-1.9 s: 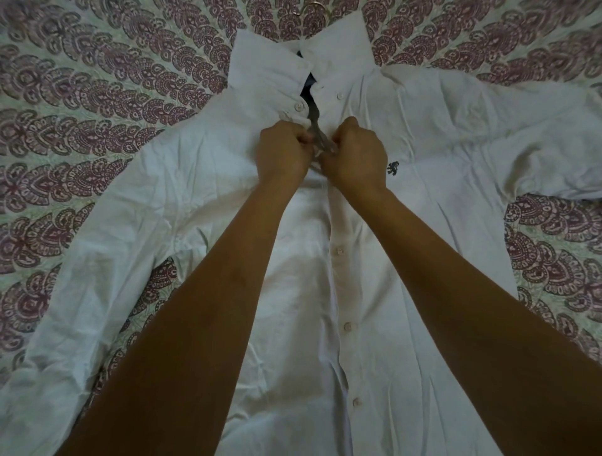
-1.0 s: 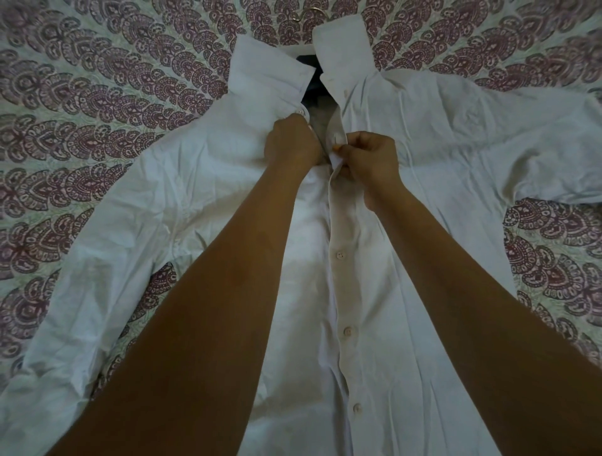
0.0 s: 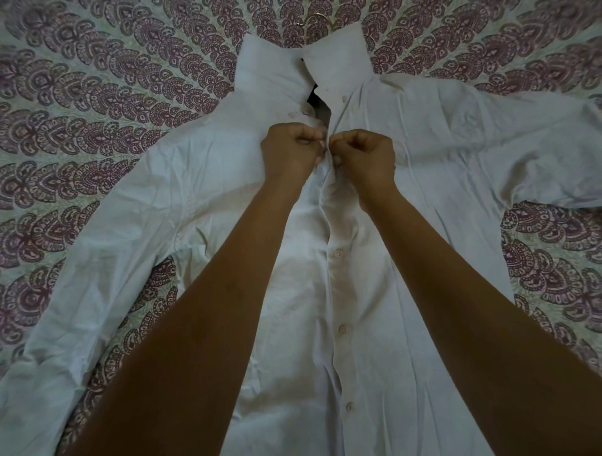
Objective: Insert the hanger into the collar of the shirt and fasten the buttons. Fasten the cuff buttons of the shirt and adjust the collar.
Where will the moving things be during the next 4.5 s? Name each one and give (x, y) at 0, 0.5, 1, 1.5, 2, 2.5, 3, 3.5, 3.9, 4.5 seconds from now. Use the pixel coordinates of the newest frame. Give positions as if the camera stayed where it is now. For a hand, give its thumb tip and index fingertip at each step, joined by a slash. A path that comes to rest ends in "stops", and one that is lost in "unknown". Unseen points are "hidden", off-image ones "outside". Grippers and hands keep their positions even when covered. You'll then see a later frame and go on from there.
white button-up shirt: (337, 274) (337, 275) (337, 274) (334, 296) (334, 296) (334, 296) (347, 297) (353, 297) (374, 305) (337, 286)
left hand: (319, 147)/(324, 136) (320, 135)/(322, 140) (312, 143)/(312, 145) (322, 197)/(322, 182) (455, 363)/(463, 349) outside outside outside outside outside
right hand: (334, 146)/(328, 146) (328, 141)/(325, 145) (327, 147)/(332, 150) (373, 195)/(371, 184) (539, 390)/(534, 370) outside outside outside outside outside

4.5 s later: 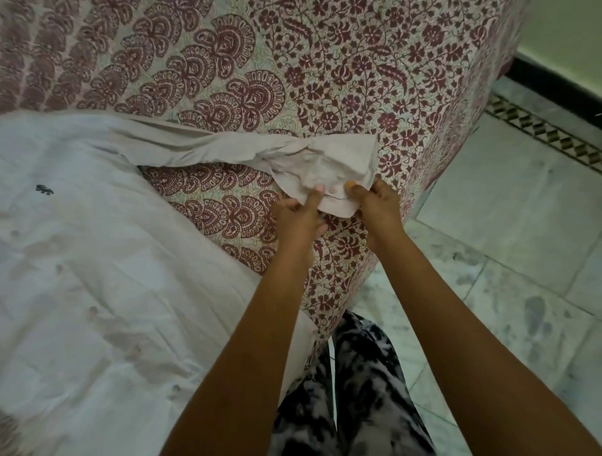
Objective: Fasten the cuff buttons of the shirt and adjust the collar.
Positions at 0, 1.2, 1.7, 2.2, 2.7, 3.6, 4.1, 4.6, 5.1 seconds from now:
left hand: (322, 188)/(307, 199) (306, 189)/(309, 189) (306, 201)/(310, 191) (303, 193)/(313, 186) (312, 187)/(309, 185) (310, 191)/(309, 191) (315, 192)/(317, 190) (295, 164)/(309, 176) (316, 203)/(320, 188)
right hand: (349, 184)/(351, 178) (319, 192)/(330, 195) (317, 196)/(332, 206) (321, 185)/(327, 194) (317, 185)/(326, 202) (320, 188)/(327, 202) (321, 188)/(314, 191) (338, 183)/(342, 171) (383, 198)/(370, 193)

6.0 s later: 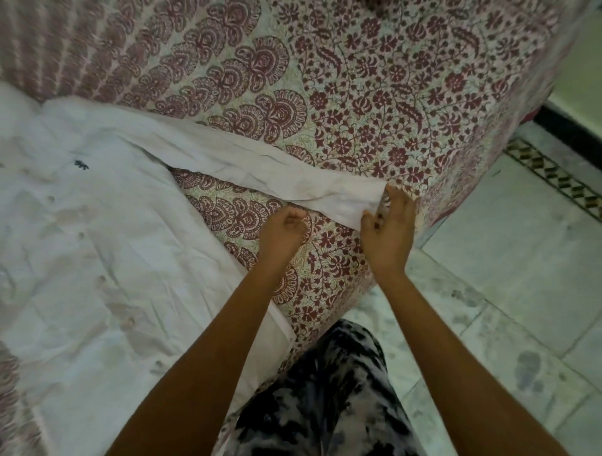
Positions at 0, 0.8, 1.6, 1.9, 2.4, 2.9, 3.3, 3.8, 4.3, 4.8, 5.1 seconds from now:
white button-up shirt: (90, 256) (106, 257) (106, 257) (106, 257) (91, 270) (81, 283) (99, 268) (106, 267) (98, 272) stops
left hand: (303, 222)/(306, 214) (177, 363)/(157, 330) (49, 444)/(22, 422) (8, 453)/outside outside outside outside outside outside outside outside
right hand: (368, 211)/(387, 187) (225, 352)/(230, 317) outside/(74, 416) outside/(40, 430) outside outside outside/(25, 450) outside outside outside outside

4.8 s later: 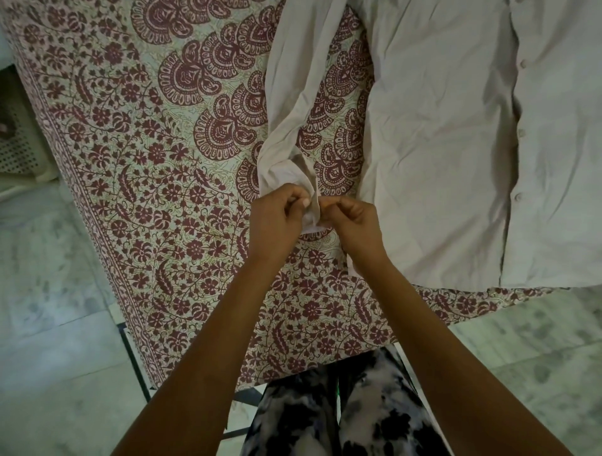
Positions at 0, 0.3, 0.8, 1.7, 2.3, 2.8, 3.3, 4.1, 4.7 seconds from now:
left hand: (302, 199)/(309, 198) (308, 200)/(316, 197) (307, 194)/(314, 200) (321, 186)/(329, 178) (340, 200)/(301, 166) (316, 212)/(329, 194) (258, 229)/(262, 205) (220, 214)/(215, 190) (349, 90)/(327, 27)
right hand: (325, 206)/(311, 202) (318, 203)/(317, 202) (316, 194)/(315, 195) (332, 195)/(329, 199) (348, 209)/(335, 203) (328, 194)/(323, 195) (289, 223)/(295, 216) (288, 219)/(289, 213) (448, 104)/(470, 68)

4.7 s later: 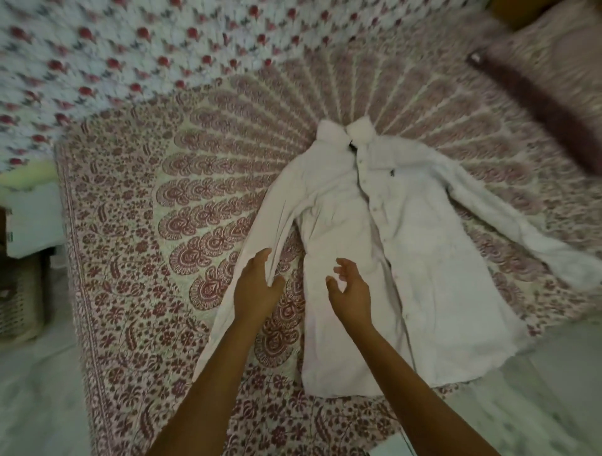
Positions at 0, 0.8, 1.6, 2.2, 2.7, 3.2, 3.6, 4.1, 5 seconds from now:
white button-up shirt: (384, 240) (384, 240) (366, 241) (363, 249) (363, 248) (368, 235) (377, 264) (381, 276) (380, 262)
black hanger with metal hook: (353, 148) (353, 148) (353, 148) (353, 148) (353, 148) (353, 135) (360, 176) (366, 196) (368, 178)
left hand: (282, 273)/(268, 247) (375, 165)/(367, 150) (343, 123)/(338, 117) (342, 147)/(332, 146) (332, 149)/(329, 142) (333, 115)/(334, 133) (341, 153)/(329, 144) (339, 159)/(344, 161) (325, 141)/(325, 148)
right hand: (329, 276)/(337, 259) (420, 156)/(419, 147) (369, 126)/(372, 118) (366, 150)/(374, 141) (381, 145)/(378, 140) (389, 144)/(386, 133) (396, 168)/(390, 159) (385, 161)/(383, 155) (383, 116)/(381, 131)

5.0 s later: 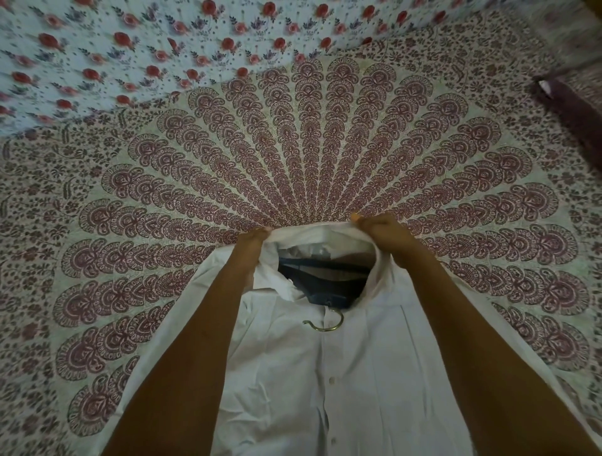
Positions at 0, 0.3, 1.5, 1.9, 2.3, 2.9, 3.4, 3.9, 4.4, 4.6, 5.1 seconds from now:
white button-up shirt: (331, 390) (331, 391) (330, 407) (331, 405) (335, 405) (337, 413) (337, 394) (334, 389) (333, 389) (333, 390) (332, 394)
black hanger with metal hook: (325, 288) (327, 283) (332, 297) (329, 295) (330, 292) (329, 268) (329, 271) (333, 270) (329, 269) (324, 265) (328, 256)
left hand: (269, 229)/(273, 233) (261, 227)/(266, 233) (277, 315)/(276, 313) (282, 289)/(301, 276) (300, 294)/(306, 271) (301, 276)/(307, 255) (302, 279)/(308, 255) (302, 274)/(307, 252) (302, 272)/(307, 251) (305, 271)/(307, 251) (274, 281)/(253, 262)
right hand: (351, 214)/(347, 235) (342, 238)/(339, 247) (384, 203)/(386, 235) (393, 204)/(402, 229) (377, 237)/(376, 243) (386, 308)/(379, 299) (374, 248)/(384, 234) (401, 286)/(397, 270) (355, 253)/(353, 246) (340, 250)/(338, 250) (358, 264)/(358, 244)

